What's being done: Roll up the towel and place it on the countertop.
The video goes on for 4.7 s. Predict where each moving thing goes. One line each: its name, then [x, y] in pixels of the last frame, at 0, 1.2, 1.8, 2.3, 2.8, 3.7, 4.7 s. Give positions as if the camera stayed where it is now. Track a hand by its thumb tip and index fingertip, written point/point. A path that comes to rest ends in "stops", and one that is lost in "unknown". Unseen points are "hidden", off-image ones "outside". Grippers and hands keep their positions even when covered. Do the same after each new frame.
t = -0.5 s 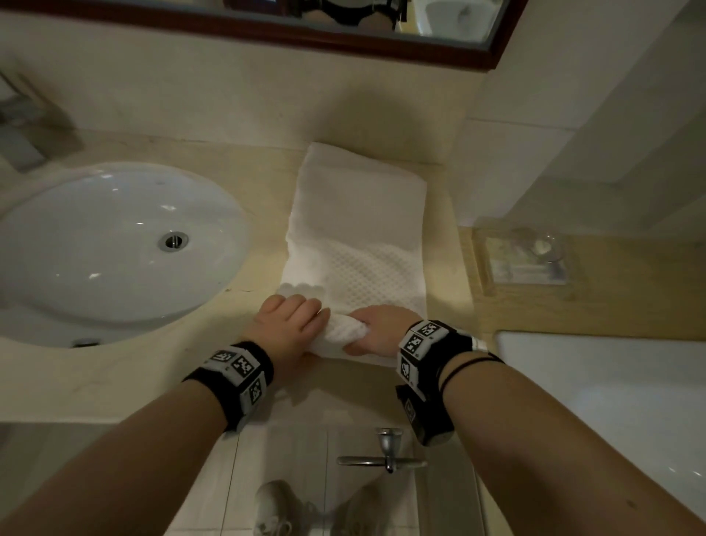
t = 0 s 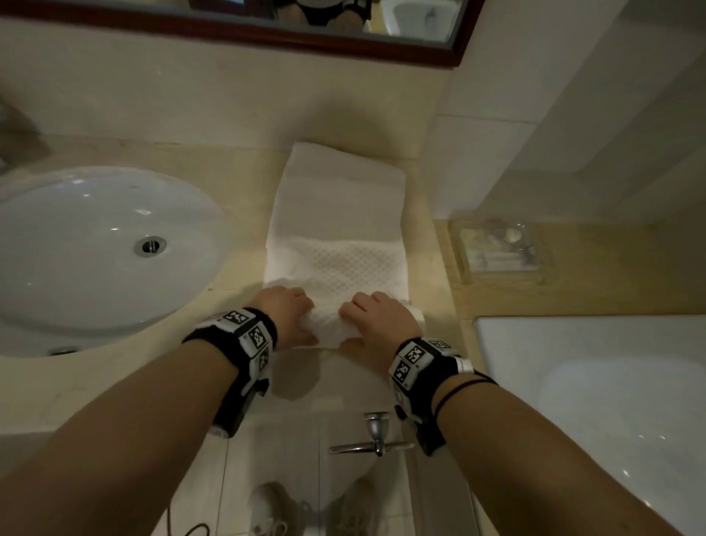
white textured towel: [339, 249] [336, 262] [341, 256] [343, 241] [349, 237] [348, 214] [347, 202]
left hand: [325, 336]/[318, 302] [311, 334]/[315, 316] [324, 339]/[330, 281] [315, 342]/[318, 272] [323, 285]/[328, 246] [329, 257]/[347, 215] [331, 224]/[342, 186]
right hand: [345, 353]/[347, 322] [335, 349]/[342, 313] [340, 330]/[342, 302] [344, 295]/[341, 262] [349, 286]/[347, 268] [346, 227]/[354, 212] [351, 198]/[358, 197]

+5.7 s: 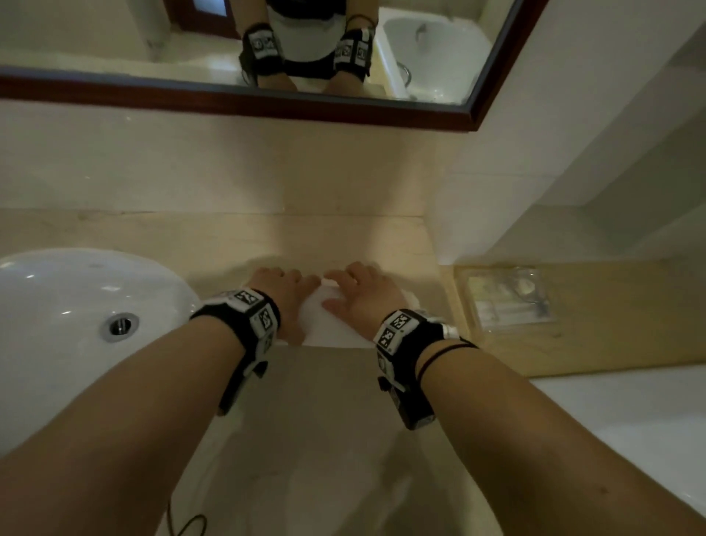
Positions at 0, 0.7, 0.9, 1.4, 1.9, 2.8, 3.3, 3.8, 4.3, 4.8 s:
white textured towel: [325, 315] [297, 342] [299, 332] [299, 332] [198, 375] outside outside outside outside outside
left hand: [307, 335]/[320, 277] [255, 367]/[284, 292] [263, 350]/[288, 286] [245, 347]/[280, 289] [118, 410]/[164, 314] outside outside outside outside outside
right hand: [321, 304]/[327, 272] [316, 362]/[301, 317] [316, 341]/[320, 281] [330, 357]/[332, 299] [247, 410]/[247, 323] outside outside outside outside outside

